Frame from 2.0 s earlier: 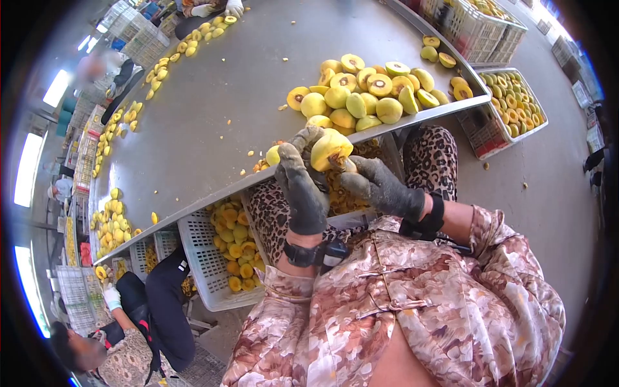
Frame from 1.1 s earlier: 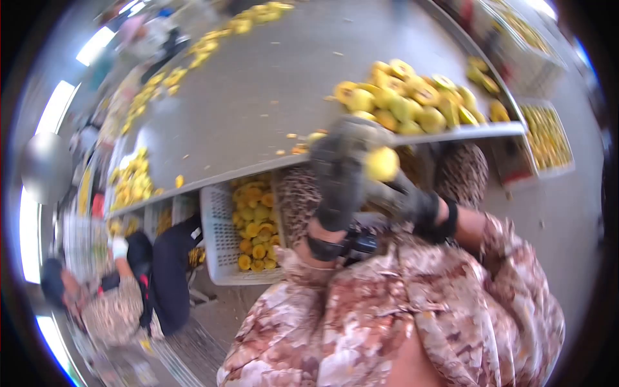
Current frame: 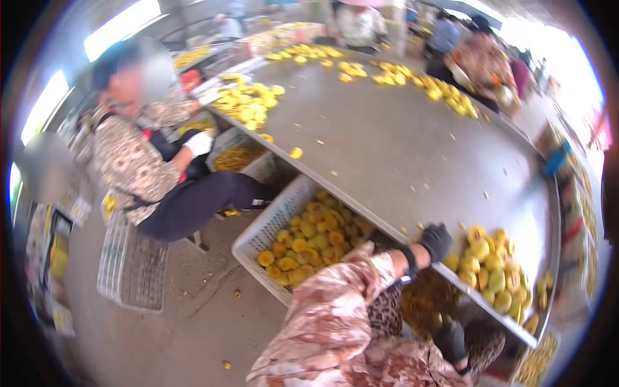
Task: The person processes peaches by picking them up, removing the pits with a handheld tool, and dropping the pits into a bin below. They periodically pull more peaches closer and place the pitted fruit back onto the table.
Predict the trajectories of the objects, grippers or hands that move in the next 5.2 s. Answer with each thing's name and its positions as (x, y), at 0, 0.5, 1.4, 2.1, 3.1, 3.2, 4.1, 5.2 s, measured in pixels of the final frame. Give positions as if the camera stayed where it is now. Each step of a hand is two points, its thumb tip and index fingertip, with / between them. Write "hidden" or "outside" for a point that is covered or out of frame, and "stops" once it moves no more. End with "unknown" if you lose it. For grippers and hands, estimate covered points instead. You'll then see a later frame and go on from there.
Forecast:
pitting tool with metal loop: (438, 320) (456, 307) (453, 284) (467, 293) (456, 316) (450, 321) (477, 318) (477, 312)
yellow peach half: (441, 238) (447, 229) (446, 270) (464, 277) (435, 268) (396, 252) hidden hidden
yellow peach half: hidden hidden hidden hidden hidden hidden (482, 252) (497, 306)
left hand: (441, 247)/(439, 241) (452, 227)/(457, 225) (448, 246)/(461, 258) (466, 254)/(477, 264) (450, 253)/(453, 261) (409, 241)/(410, 228) (480, 247)/(487, 244) (506, 283)/(504, 299)
right hand: (432, 326)/(439, 319) (455, 309)/(455, 306) (448, 288)/(441, 288) (464, 297)/(463, 294) (454, 325)/(443, 327) (444, 325)/(442, 324) (471, 323)/(471, 315) (474, 315)/(474, 304)

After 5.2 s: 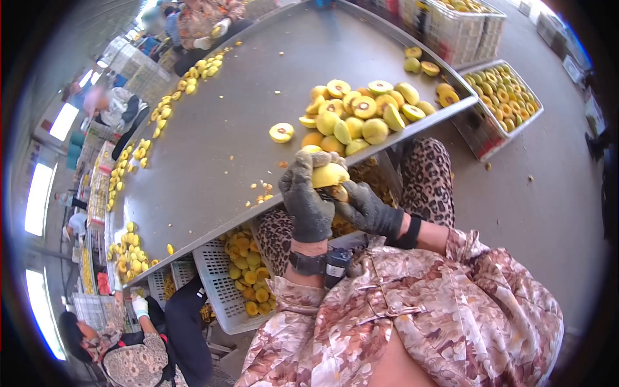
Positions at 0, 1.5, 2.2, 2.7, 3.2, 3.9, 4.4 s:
pitting tool with metal loop: (338, 192) hidden (369, 167) (353, 184) (366, 207) (364, 171) (355, 169)
yellow peach half: hidden hidden (355, 195) (326, 154) (311, 161) (336, 163) (338, 163)
left hand: (303, 157)/(329, 161) (478, 191)/(475, 182) (382, 152)/(392, 151) (316, 160)/(320, 144) (290, 158)/(303, 140) (313, 167)/(325, 148) (305, 161)/(328, 143)
right hand: (335, 198)/(327, 189) (381, 222)/(385, 220) (357, 193)/(348, 183) (350, 200)/(349, 182) (364, 214)/(372, 215) (365, 179)/(366, 165) (353, 182)/(350, 173)

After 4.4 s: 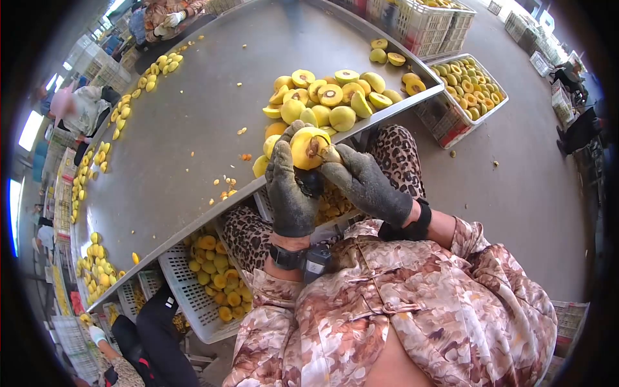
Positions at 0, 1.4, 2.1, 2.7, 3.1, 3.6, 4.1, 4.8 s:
pitting tool with metal loop: (328, 154) (331, 162) (316, 172) (303, 204) (310, 209) (372, 68) (328, 84) (350, 82)
yellow peach half: (309, 148) (330, 142) (325, 151) (294, 182) (204, 240) hidden hidden hidden
pile of peach halves: (324, 104) (324, 104) (324, 104) (324, 104) (324, 104) (324, 104) (294, 123) (290, 123)
left hand: (275, 146)/(298, 128) (300, 120)/(326, 125) (320, 114)/(342, 119) (253, 151)/(290, 162) (171, 230)/(185, 226) (287, 67)/(285, 57) (293, 93)/(298, 89) (268, 108)/(271, 97)
right hand: (326, 167)/(322, 159) (330, 166)/(320, 168) (310, 184)/(292, 186) (299, 215)/(286, 208) (321, 213)/(326, 207) (370, 77)/(368, 65) (325, 92)/(326, 82) (348, 89)/(348, 83)

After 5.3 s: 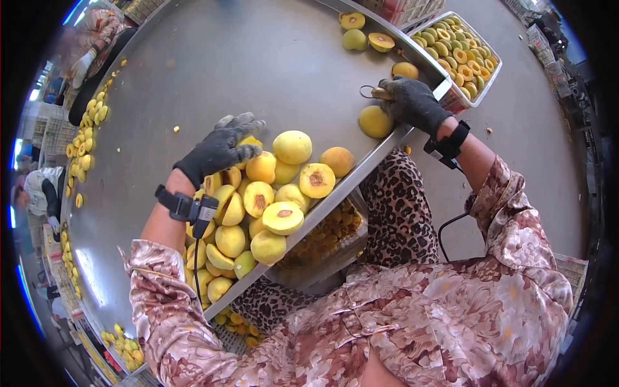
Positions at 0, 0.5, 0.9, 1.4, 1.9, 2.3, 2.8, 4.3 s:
pitting tool with metal loop: (378, 93) (302, 146) (282, 140) (294, 198) (308, 240) (289, 269) (280, 272) (315, 278)
pile of peach halves: (256, 208) (248, 209) (220, 227) (220, 216) stops
yellow peach half: hidden hidden hidden (285, 247) (277, 261) (267, 272) (261, 276) (204, 334)
left hand: (254, 151)/(259, 125) (262, 200)/(247, 162) (267, 255)/(250, 225) (279, 252)/(276, 232) (250, 291)/(254, 241) (221, 287)/(242, 243) (218, 286)/(238, 252) (165, 326)/(162, 315)
right hand: (387, 105)/(383, 95) (315, 156)/(299, 144) (286, 167)/(284, 148) (287, 220)/(284, 215) (309, 260)/(311, 245) (291, 280)/(294, 269) (282, 284)/(284, 269) (315, 289)/(325, 277)

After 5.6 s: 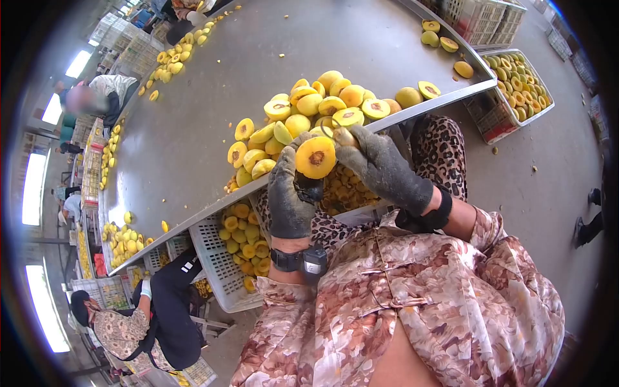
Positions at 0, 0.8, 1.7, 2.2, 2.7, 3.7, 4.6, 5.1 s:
pitting tool with metal loop: (343, 136) (342, 162) (302, 206) (308, 192) (350, 175) (316, 153) (358, 196) (365, 179)
orange-yellow peach half: (315, 157) (329, 151) (282, 201) (282, 171) hidden hidden hidden hidden
yellow peach half: (237, 153) (237, 153) (237, 153) (237, 153) (250, 151) (298, 148) (291, 182) hidden
yellow peach half: (244, 129) (244, 129) (244, 129) (244, 129) (244, 129) (244, 129) (244, 129) (252, 116)
left hand: (304, 155)/(310, 138) (306, 144)/(325, 133) (242, 177)/(278, 181) (244, 151)/(279, 159) (204, 177)/(207, 170) (257, 153)/(279, 126) (247, 161)/(286, 163) (256, 119)/(244, 116)
right hand: (337, 153)/(345, 154) (337, 171)/(335, 170) (303, 224)/(281, 201) (307, 210)/(287, 194) (367, 177)/(371, 175) (319, 161)/(318, 161) (364, 210)/(359, 208) (369, 188)/(378, 178)

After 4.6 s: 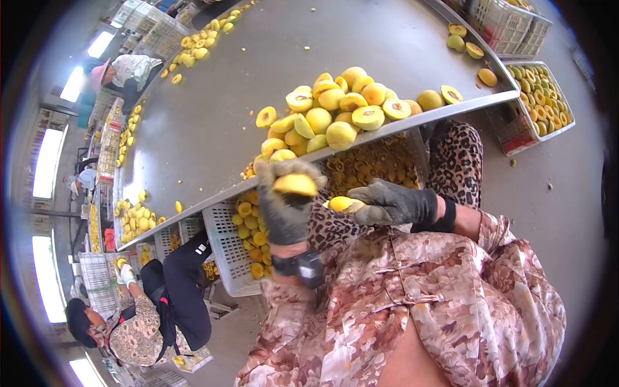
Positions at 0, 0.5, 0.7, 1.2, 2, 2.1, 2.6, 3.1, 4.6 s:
pitting tool with metal loop: (352, 205) (364, 188) (366, 160) (330, 157) (373, 160) (375, 163) (380, 178) hidden (390, 133)
yellow peach half: (266, 116) (270, 114) (260, 96) (316, 147) (364, 144) (370, 145) (235, 211) hidden hidden
left hand: (257, 165)/(291, 171) (272, 116)/(261, 112) (265, 99)/(267, 95) (283, 145)/(308, 127) (370, 124)/(386, 117) (366, 124)/(386, 121) (204, 182)/(206, 174) (402, 54)/(408, 44) (366, 103)/(376, 88)
right hand: (355, 219)/(353, 215) (367, 197)/(377, 188) (363, 169)/(374, 172) (331, 168)/(329, 158) (372, 173)/(367, 163) (369, 177)/(362, 172) (379, 180)/(390, 183) (414, 176)/(416, 172) (390, 139)/(389, 143)

